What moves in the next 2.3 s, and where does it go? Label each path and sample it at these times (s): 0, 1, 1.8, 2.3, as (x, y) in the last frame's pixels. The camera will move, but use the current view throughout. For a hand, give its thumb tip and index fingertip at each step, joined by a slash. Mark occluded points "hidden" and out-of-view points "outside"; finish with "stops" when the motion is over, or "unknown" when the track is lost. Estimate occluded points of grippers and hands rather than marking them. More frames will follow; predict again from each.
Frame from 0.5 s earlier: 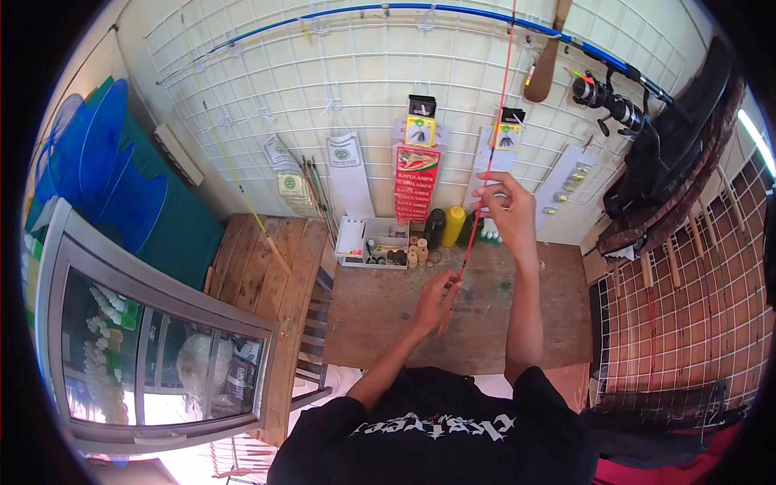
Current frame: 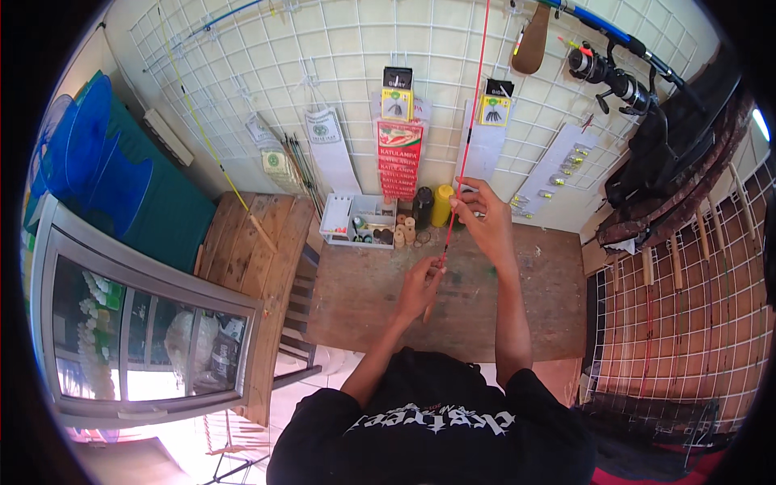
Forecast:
red fishing rod with wooden handle: (469, 136) (480, 143) (495, 146) (495, 146)
left hand: (442, 272)/(441, 261) (437, 275)/(436, 264) (406, 241)/(411, 226) (409, 240)/(409, 226)
right hand: (454, 202)/(461, 182) (456, 274)/(463, 251) (440, 341)/(460, 310) (450, 332)/(465, 311)

